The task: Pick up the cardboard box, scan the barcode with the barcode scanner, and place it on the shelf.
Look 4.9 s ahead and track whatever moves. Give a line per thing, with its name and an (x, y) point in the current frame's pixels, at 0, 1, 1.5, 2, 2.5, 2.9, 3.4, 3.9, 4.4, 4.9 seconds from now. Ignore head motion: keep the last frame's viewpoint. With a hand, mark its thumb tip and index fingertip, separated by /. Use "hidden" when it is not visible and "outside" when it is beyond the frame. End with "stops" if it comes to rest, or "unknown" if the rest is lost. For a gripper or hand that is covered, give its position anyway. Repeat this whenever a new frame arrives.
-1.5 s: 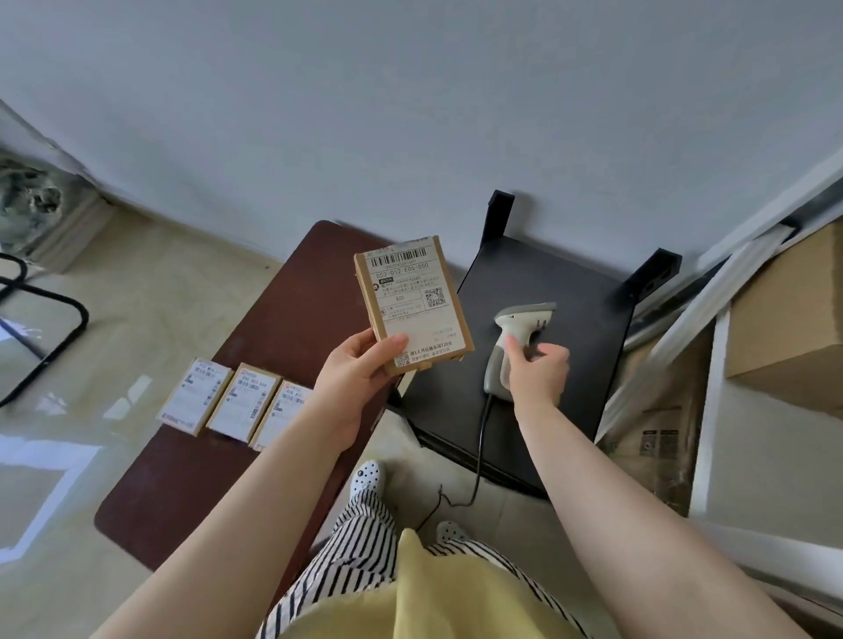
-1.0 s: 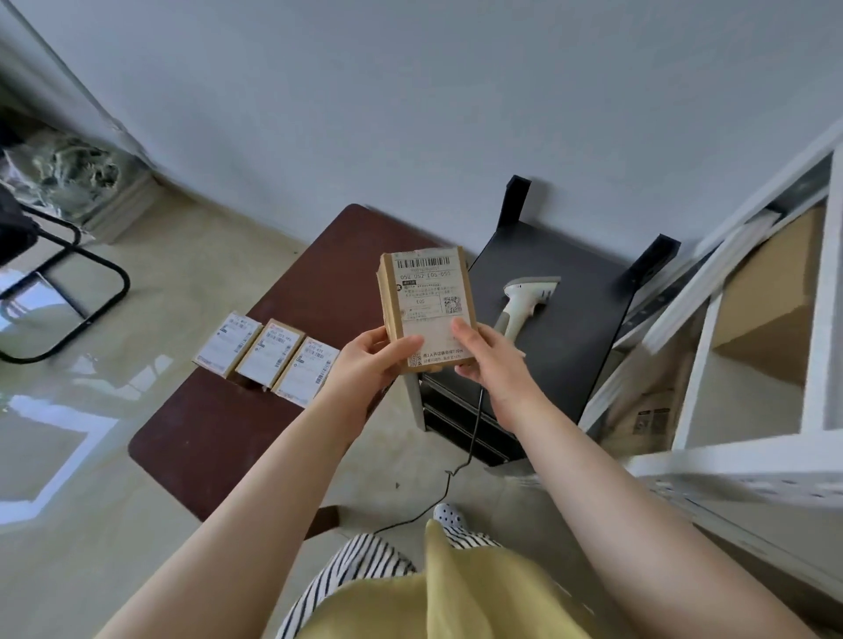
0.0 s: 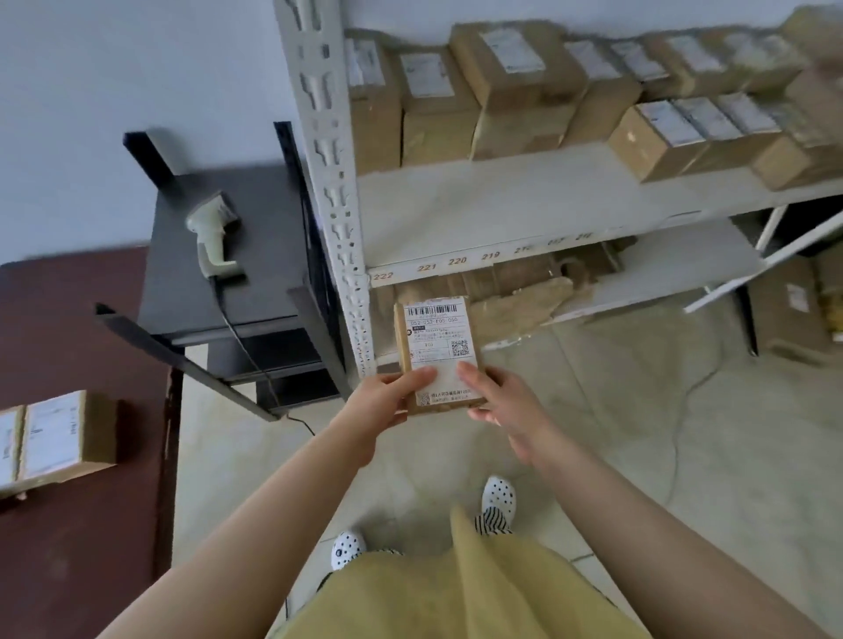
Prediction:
small cardboard box with QR code label: (439, 352) (636, 177) (626, 138) (625, 137) (625, 137) (631, 138) (631, 138) hidden hidden hidden
left hand: (434, 369)/(431, 382) (644, 184)/(625, 208) (631, 142)/(609, 165) (626, 144)/(611, 163) (627, 131)/(594, 161) (591, 173)/(588, 189) (466, 336)/(471, 339) (299, 528)/(308, 528) (155, 536)/(166, 537) (14, 483)/(45, 514)
right hand: (456, 366)/(452, 375) (661, 174)/(654, 201) (648, 140)/(640, 164) (643, 141)/(636, 165) (645, 136)/(632, 170) (622, 170)/(614, 189) (522, 270)/(524, 280) (356, 426)/(366, 433) (175, 451)/(197, 453) (57, 413)/(108, 407)

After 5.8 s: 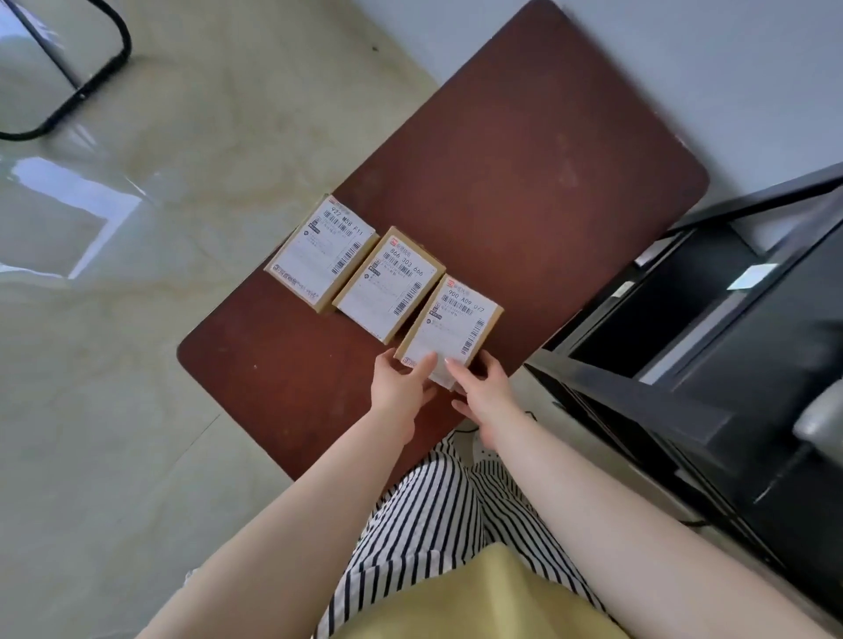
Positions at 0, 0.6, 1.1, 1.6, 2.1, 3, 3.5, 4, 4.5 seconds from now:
small cardboard box with red-logo label: (448, 331) (483, 328) outside outside outside outside outside outside outside
gray corded barcode scanner: (823, 419) (823, 419) (823, 419) (823, 419) outside outside outside outside outside
left hand: (433, 354)/(403, 351) (488, 357)/(466, 386) outside/(758, 224) outside outside/(824, 267) outside outside outside/(831, 255) outside/(801, 301)
right hand: (446, 358)/(474, 348) (497, 357)/(517, 347) outside outside outside outside outside outside outside

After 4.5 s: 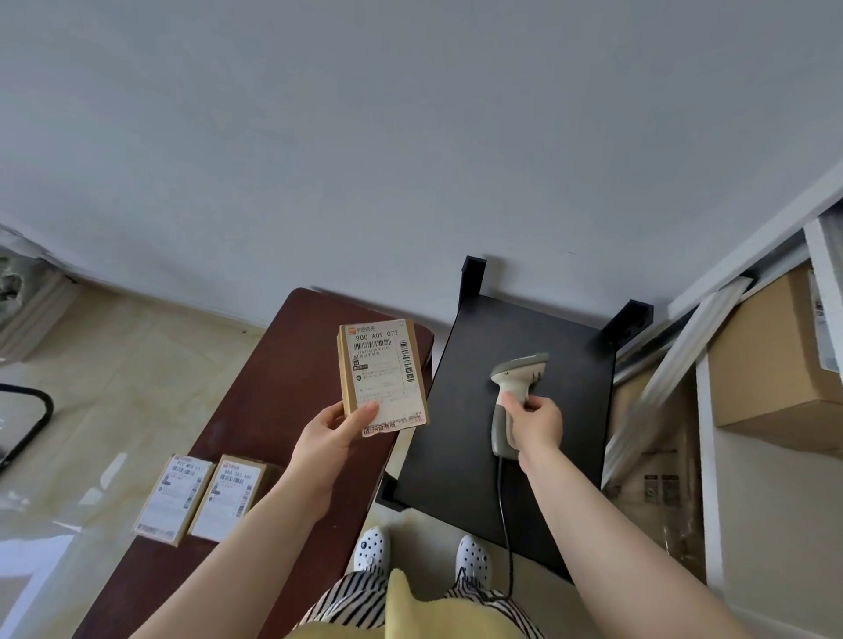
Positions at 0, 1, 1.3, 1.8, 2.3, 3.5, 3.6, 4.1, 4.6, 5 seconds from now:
small cardboard box with red-logo label: (382, 377) (495, 479) (569, 615) outside outside outside outside outside outside outside
left hand: (382, 407)/(371, 402) (475, 518)/(471, 472) (564, 635)/(540, 602) outside outside outside outside outside outside outside
right hand: (506, 393)/(515, 402) (518, 502)/(509, 491) (588, 636)/(568, 612) outside outside outside outside outside outside outside

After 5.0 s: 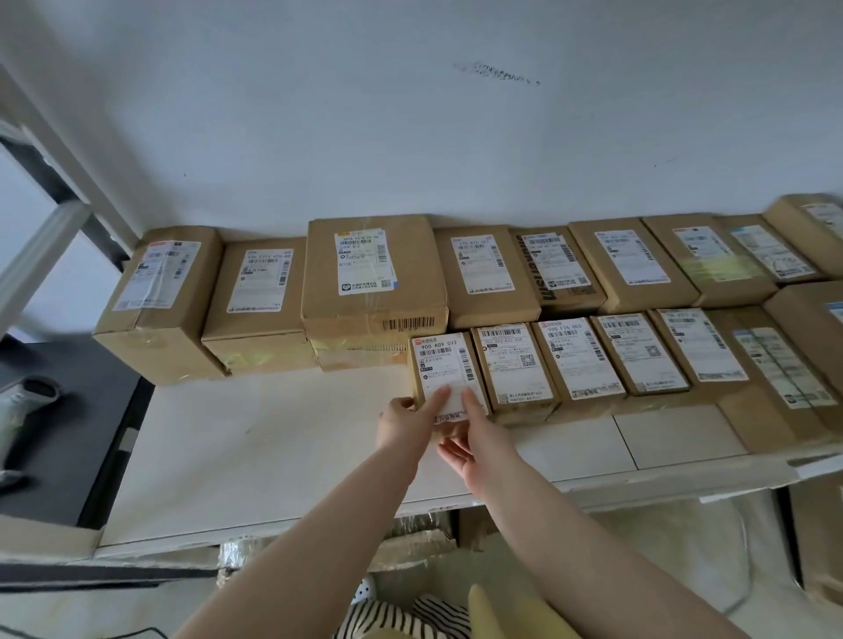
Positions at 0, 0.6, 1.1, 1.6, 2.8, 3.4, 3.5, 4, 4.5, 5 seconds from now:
left hand: (444, 382)/(422, 402) (328, 463)/(334, 468) outside outside outside outside outside outside outside outside
right hand: (455, 392)/(447, 416) (380, 453)/(369, 484) outside outside outside outside outside outside outside outside

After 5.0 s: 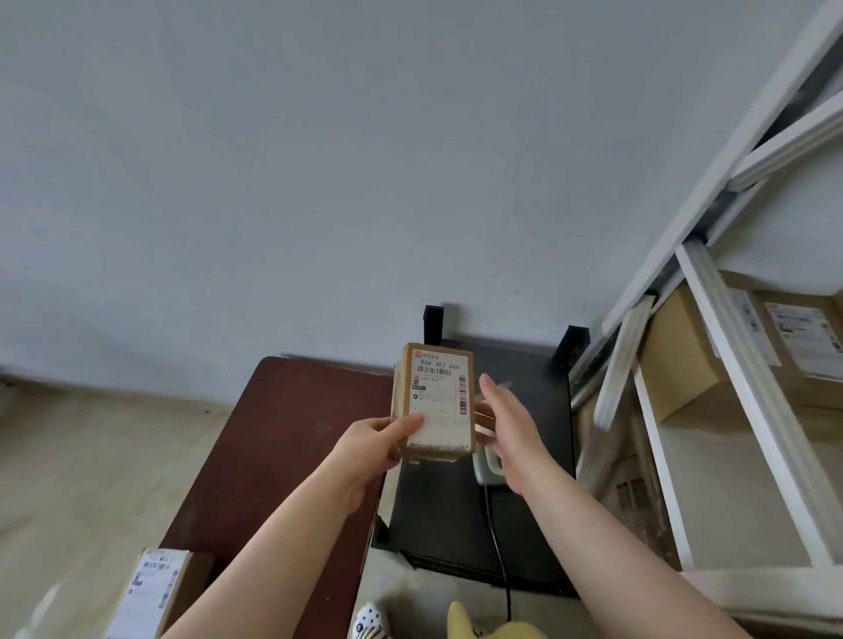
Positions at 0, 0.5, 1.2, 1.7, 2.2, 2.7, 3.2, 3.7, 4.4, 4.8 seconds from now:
small cardboard box with red-logo label: (436, 401) (382, 424) (372, 407) (379, 422) (377, 425) (378, 423) (388, 411) (391, 413) (374, 425) (376, 421)
gray corded barcode scanner: (489, 448) (486, 422) (478, 428) (468, 453) (463, 454) (462, 434) (439, 438) (447, 437) (506, 435) (480, 428)
left hand: (424, 417)/(419, 424) (372, 444)/(374, 451) (352, 426)/(360, 426) (355, 442)/(361, 433) (354, 445)/(360, 436) (360, 443)/(364, 434) (383, 437)/(378, 431) (385, 438)/(379, 433) (365, 450)/(366, 445) (366, 446)/(369, 439)
right hand: (479, 379)/(469, 388) (467, 434)/(501, 429) (483, 438)/(474, 437) (478, 464)/(479, 470) (471, 466)/(475, 470) (458, 435)/(454, 453) (433, 418)/(417, 441) (438, 417)/(420, 440) (490, 425)/(508, 434) (470, 423)/(489, 431)

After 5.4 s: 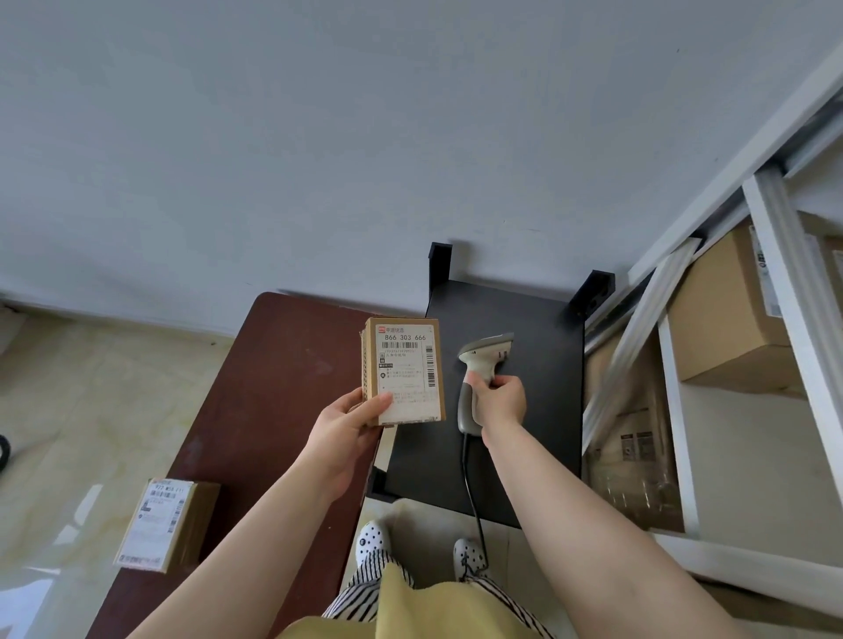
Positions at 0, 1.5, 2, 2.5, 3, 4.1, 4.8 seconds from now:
small cardboard box with red-logo label: (403, 370) (526, 606) outside outside outside outside outside
gray corded barcode scanner: (478, 375) (464, 350) stops
left hand: (390, 396)/(394, 386) outside/(484, 602) outside outside outside outside outside
right hand: (474, 371)/(488, 382) outside/(533, 620) outside outside outside outside outside

